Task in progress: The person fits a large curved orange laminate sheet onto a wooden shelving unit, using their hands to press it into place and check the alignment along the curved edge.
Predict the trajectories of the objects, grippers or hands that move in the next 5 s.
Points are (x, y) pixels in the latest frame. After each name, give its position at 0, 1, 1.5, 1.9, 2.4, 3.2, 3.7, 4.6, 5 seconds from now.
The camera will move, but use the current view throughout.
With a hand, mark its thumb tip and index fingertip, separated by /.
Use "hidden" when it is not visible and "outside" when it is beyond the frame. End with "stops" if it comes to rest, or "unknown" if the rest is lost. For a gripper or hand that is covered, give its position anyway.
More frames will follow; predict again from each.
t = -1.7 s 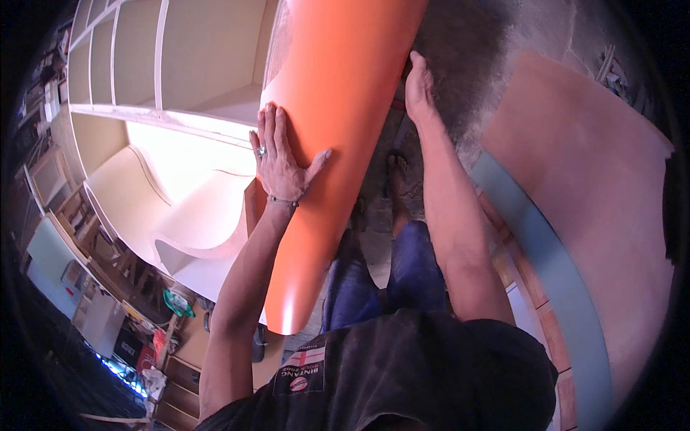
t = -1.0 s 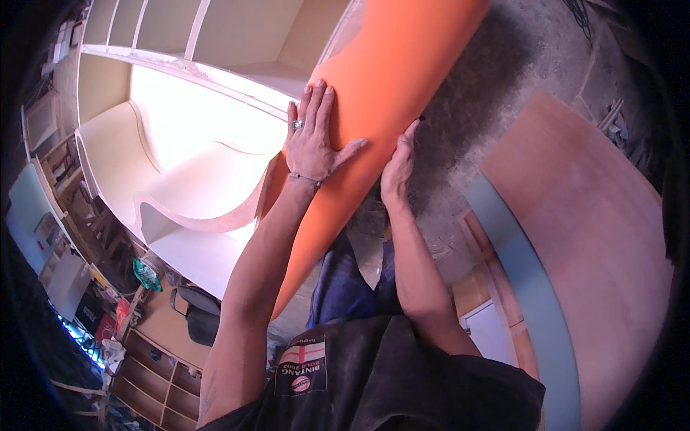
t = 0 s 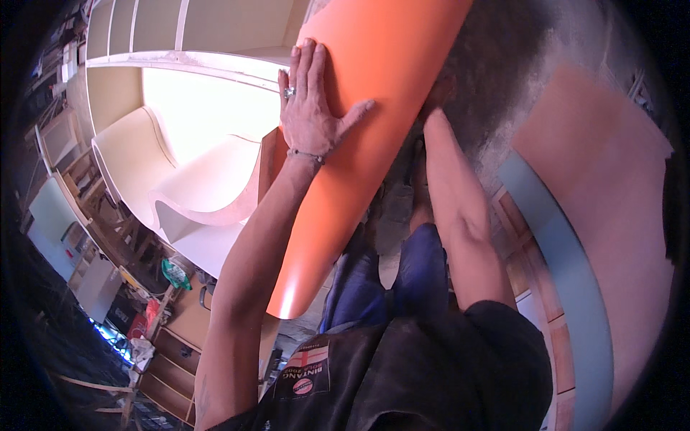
large curved orange laminate sheet: (364, 99) (369, 96) (377, 97) (376, 107) (359, 97) (370, 107) (364, 113) (339, 150) (349, 130)
left hand: (371, 106)/(319, 50) (363, 99)/(316, 46) stops
right hand: (455, 69)/(432, 63) (416, 120)/(402, 116) (363, 184)/(384, 166) (357, 179)/(377, 169) (392, 153)/(386, 146) (377, 150)/(386, 143) (435, 144)/(449, 146) (364, 182)/(389, 163) (401, 151)/(408, 144)

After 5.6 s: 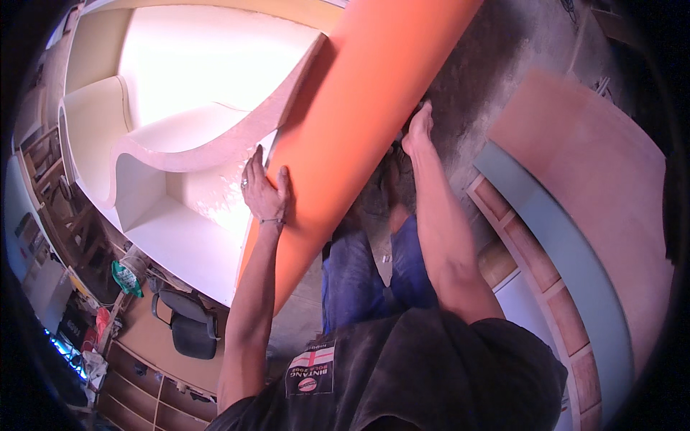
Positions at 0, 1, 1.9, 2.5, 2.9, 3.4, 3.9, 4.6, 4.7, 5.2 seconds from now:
large curved orange laminate sheet: (364, 86) (357, 93) (351, 107) (342, 106) (351, 106) (338, 113) (342, 111) (337, 111) (333, 115) (345, 123)
left hand: (284, 167)/(257, 149) (280, 160)/(252, 147) (277, 160)/(249, 147) (275, 163)/(247, 150) (274, 158)/(247, 145) (274, 159)/(249, 147) (280, 160)/(257, 146) (275, 158)/(255, 144) (270, 160)/(247, 146) (283, 155)/(251, 142)
right hand: (428, 100)/(408, 101) (395, 138)/(385, 133) (361, 175)/(363, 167) (379, 156)/(364, 154) (363, 170)/(363, 162) (384, 155)/(364, 148) (406, 145)/(397, 142) (389, 132)/(397, 134) (385, 146)/(391, 145) (350, 197)/(356, 188)

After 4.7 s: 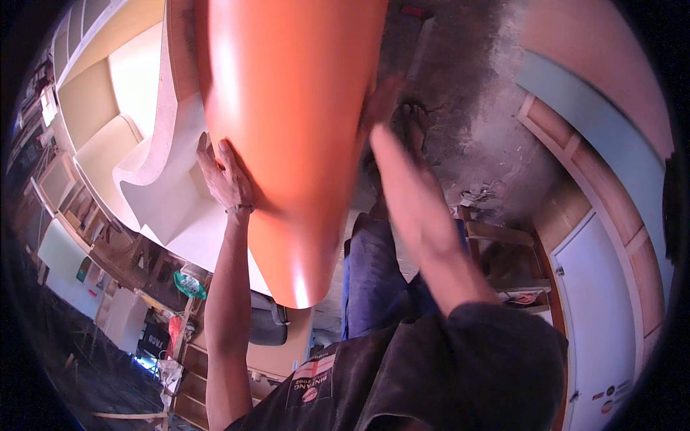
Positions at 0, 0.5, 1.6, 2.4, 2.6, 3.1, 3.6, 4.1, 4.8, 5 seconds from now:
large curved orange laminate sheet: (291, 62) (298, 64) (299, 47) (298, 41) (296, 41) (283, 26) (294, 33) (317, 15) (299, 19) (285, 35)
left hand: (223, 140)/(207, 135) (232, 130)/(208, 129) (233, 132)/(210, 130) (229, 136)/(209, 132) (229, 138)/(209, 132) (222, 143)/(202, 138) (231, 144)/(210, 139) (244, 135)/(212, 132) (231, 146)/(212, 140) (221, 152)/(207, 145)
right hand: (381, 78)/(395, 76) (344, 153)/(357, 139) (353, 146)/(352, 136) (360, 128)/(352, 119) (369, 102)/(357, 101) (328, 123)/(340, 100) (377, 49)/(357, 50) (391, 20)/(368, 22) (385, 66)/(352, 63) (383, 62)/(349, 58)

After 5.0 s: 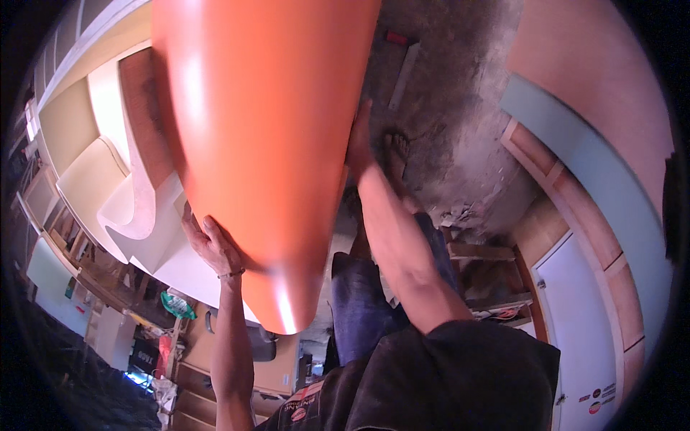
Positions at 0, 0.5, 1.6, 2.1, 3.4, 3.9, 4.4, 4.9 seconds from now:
large curved orange laminate sheet: (267, 75) (291, 33) outside outside outside outside outside outside
left hand: (208, 214)/(192, 200) (207, 214)/(179, 214) outside outside outside outside outside outside
right hand: (371, 102)/(335, 93) (335, 131)/(343, 117) (391, 0)/(370, 18) (393, 3)/(358, 8) outside outside outside outside

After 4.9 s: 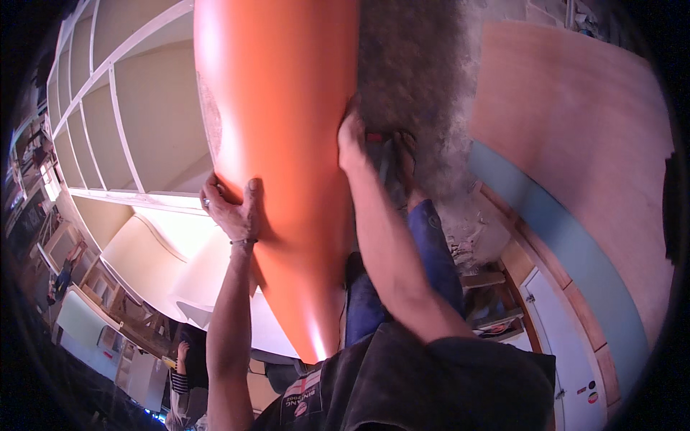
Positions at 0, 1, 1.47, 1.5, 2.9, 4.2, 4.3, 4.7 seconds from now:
large curved orange laminate sheet: (282, 159) (269, 145) (275, 140) (277, 137) (282, 121) (281, 95) (280, 97) (285, 108)
left hand: (256, 178)/(219, 174) (246, 196)/(209, 189) (233, 177)/(213, 177) (228, 171)/(213, 173) (243, 144)/(225, 152) (245, 140)/(228, 145) (246, 142)/(224, 146) (246, 145)/(227, 153)
right hand: (357, 96)/(337, 98) (356, 75)/(338, 75) (339, 75)/(341, 74) (336, 69)/(339, 69) (369, 32)/(348, 42) (337, 1)/(348, 3) outside outside/(339, 7)

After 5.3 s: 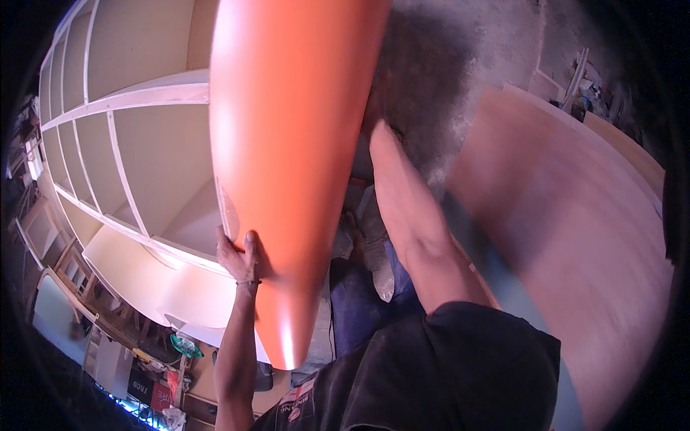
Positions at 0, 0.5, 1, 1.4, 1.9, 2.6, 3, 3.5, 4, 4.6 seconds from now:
large curved orange laminate sheet: (285, 192) (280, 193) (278, 196) (280, 191) (299, 177) (298, 174) (289, 171) (287, 173) (290, 166) (292, 180)
left hand: (251, 225)/(231, 218) (243, 229)/(227, 222) (241, 229)/(224, 219) (225, 224)/(187, 226) (283, 67)/(217, 46) (287, 57)/(221, 35) (272, 76)/(208, 52) (273, 83)/(212, 61) (266, 78)/(202, 60) (268, 85)/(206, 66)
right hand: (384, 81)/(358, 78) (374, 106)/(367, 101) (366, 100)/(354, 97) (360, 110)/(367, 101) (379, 32)/(385, 37) (391, 28)/(371, 33) (371, 59)/(368, 66) (377, 52)/(366, 66) (378, 34)/(368, 48) (378, 33)/(365, 39)

